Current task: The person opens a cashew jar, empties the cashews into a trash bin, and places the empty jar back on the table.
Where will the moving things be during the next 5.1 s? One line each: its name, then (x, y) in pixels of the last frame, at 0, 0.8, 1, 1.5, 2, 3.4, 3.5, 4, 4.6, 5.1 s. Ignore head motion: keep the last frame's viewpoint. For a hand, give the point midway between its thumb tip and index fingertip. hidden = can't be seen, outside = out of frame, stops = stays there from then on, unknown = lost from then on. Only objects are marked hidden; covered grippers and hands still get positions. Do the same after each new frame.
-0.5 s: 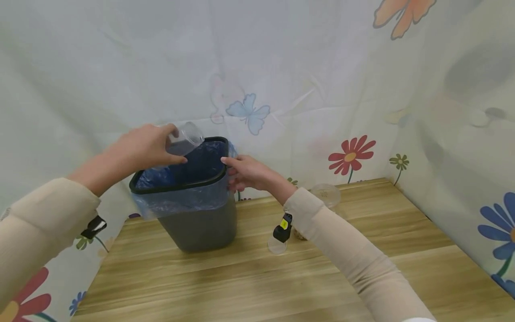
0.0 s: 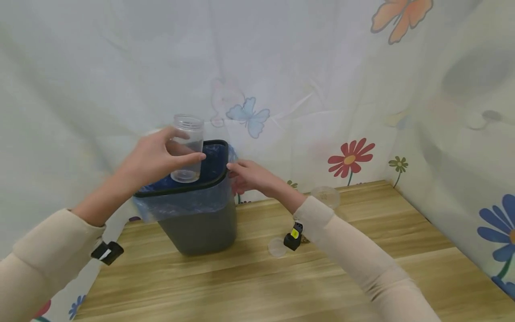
small empty clear jar: (187, 148) (221, 192) (228, 206) (240, 225) (255, 241) (255, 225) stops
small clear lid: (278, 248) (278, 248) (278, 248) (278, 248) (277, 247) (274, 237) (273, 235) stops
left hand: (195, 147) (225, 193) (232, 205) (244, 224) (257, 238) (253, 222) (253, 221) (252, 223) (258, 237) (282, 226)
right hand: (224, 168) (246, 196) (252, 204) (263, 224) (268, 240) (264, 231) (263, 231) (266, 234) (279, 222) (296, 210)

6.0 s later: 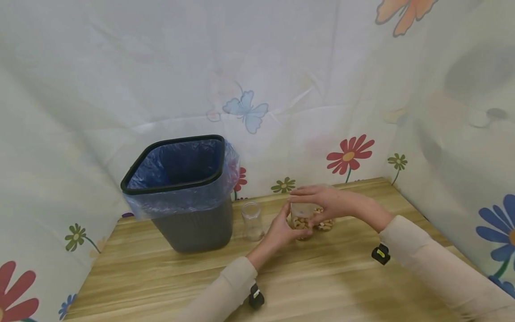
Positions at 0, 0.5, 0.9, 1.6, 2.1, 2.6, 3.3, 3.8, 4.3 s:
clear jar of cashews: (303, 220) (302, 221) (303, 223) (301, 225) (298, 233) (294, 238) (289, 241) stops
clear cashew jar lid: (304, 207) (304, 208) (304, 209) (301, 212) (297, 218) (292, 223) (286, 227) stops
left hand: (297, 210) (300, 211) (300, 212) (299, 219) (297, 228) (294, 231) (293, 236) (292, 240) (290, 241)
right hand: (293, 212) (291, 211) (291, 211) (290, 214) (287, 221) (284, 228) (278, 227) (277, 230) (273, 228)

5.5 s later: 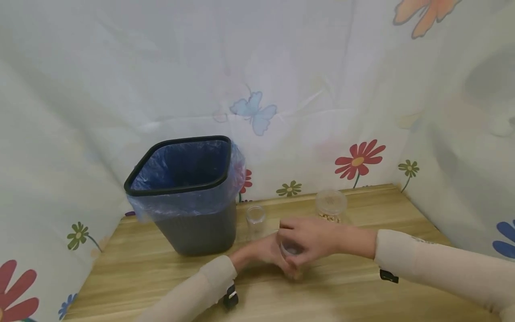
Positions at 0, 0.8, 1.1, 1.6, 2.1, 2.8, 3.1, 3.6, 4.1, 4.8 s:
clear jar of cashews: (292, 258) (289, 256) (290, 256) (285, 258) (285, 258) (279, 250) (277, 241) (279, 231) (279, 238) (277, 247)
clear cashew jar lid: (291, 245) (287, 242) (287, 245) (285, 242) (284, 243) (277, 237) (273, 225) (276, 217) (275, 223) (274, 231)
left hand: (294, 259) (293, 256) (294, 255) (287, 247) (287, 248) (283, 245) (280, 240) (282, 228) (279, 236) (281, 242)
right hand: (279, 247) (280, 246) (280, 245) (276, 245) (275, 246) (266, 236) (264, 225) (266, 218) unknown

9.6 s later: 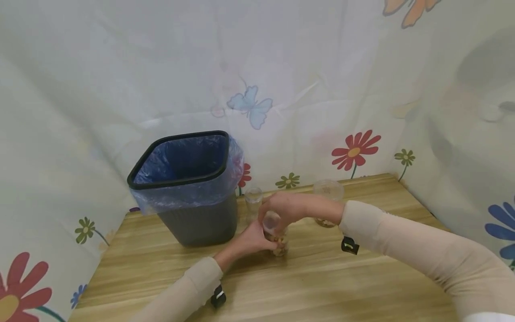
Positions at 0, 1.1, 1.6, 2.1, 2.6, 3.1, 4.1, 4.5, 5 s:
clear jar of cashews: (275, 237) (275, 238) (275, 237) (266, 236) (261, 238) stops
clear cashew jar lid: (272, 221) (272, 224) (278, 212) (288, 215) (290, 225) (292, 228) (292, 233) stops
left hand: (276, 233) (276, 231) (277, 233) (268, 235) (263, 236) stops
right hand: (262, 225) (267, 226) (273, 217) (279, 220) (282, 226) (285, 226) (288, 232) stops

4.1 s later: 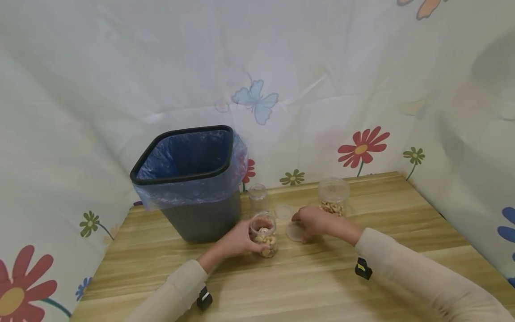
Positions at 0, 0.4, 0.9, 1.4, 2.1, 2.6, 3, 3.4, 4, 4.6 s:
right hand: (292, 230) (293, 232) (293, 232) (291, 232) (279, 205) (254, 165) (235, 147) (229, 146) (226, 154) (224, 151)

